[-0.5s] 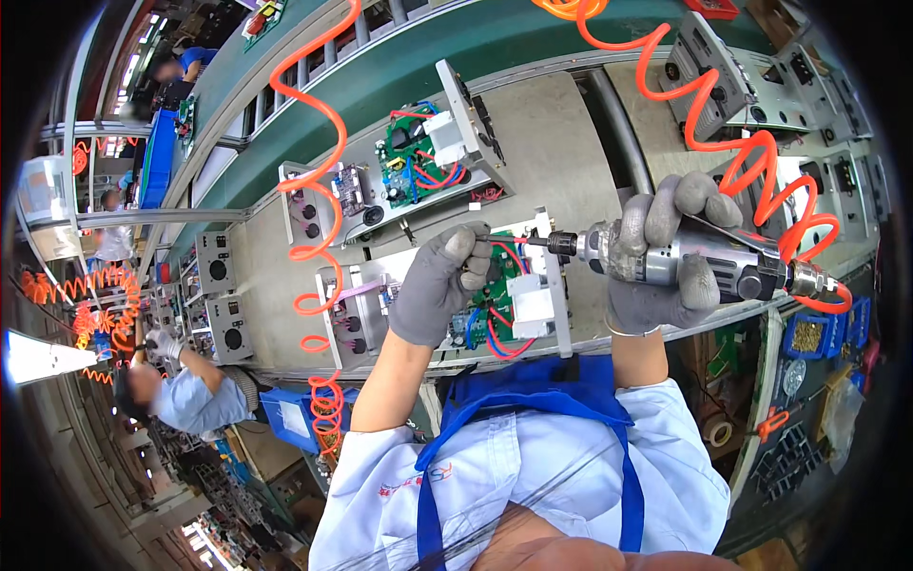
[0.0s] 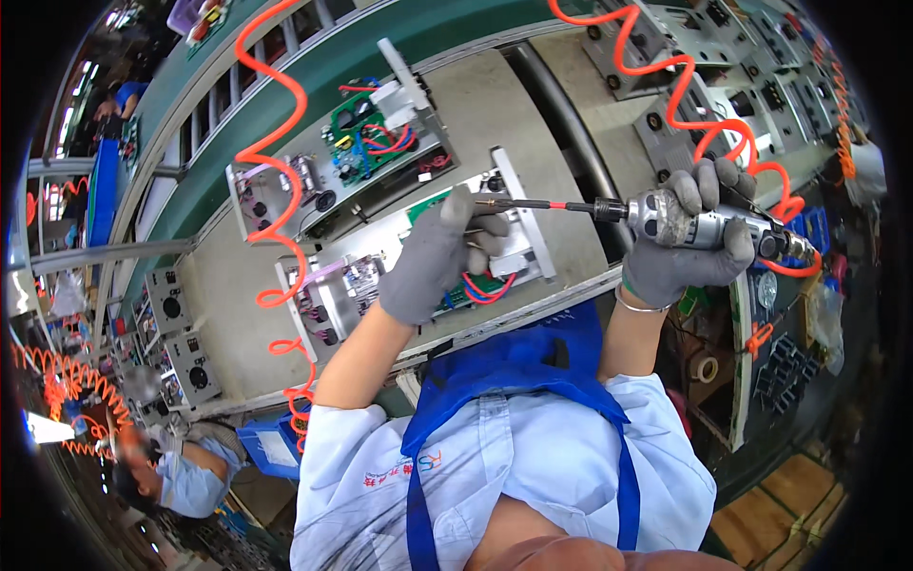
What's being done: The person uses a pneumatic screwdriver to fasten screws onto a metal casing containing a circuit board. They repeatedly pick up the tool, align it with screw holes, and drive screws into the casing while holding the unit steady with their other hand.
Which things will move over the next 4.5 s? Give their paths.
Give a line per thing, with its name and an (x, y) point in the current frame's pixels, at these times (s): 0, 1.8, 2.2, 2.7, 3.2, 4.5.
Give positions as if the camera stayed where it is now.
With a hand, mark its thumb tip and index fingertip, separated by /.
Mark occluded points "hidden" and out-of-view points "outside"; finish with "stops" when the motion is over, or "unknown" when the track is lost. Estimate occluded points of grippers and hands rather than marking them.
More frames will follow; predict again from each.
silver pneumatic screwdriver: (688, 224) (630, 212) (629, 210) (631, 210) stops
left hand: (471, 197)/(493, 210) (506, 295)/(474, 220) (504, 294)/(472, 223) (501, 292)/(469, 225) (503, 294)/(471, 224) (509, 290)/(469, 223)
right hand: (735, 235)/(740, 173) (648, 197)/(638, 176) (647, 198)/(638, 174) (650, 199)/(640, 174) (644, 187)/(635, 167) (646, 185)/(630, 167)

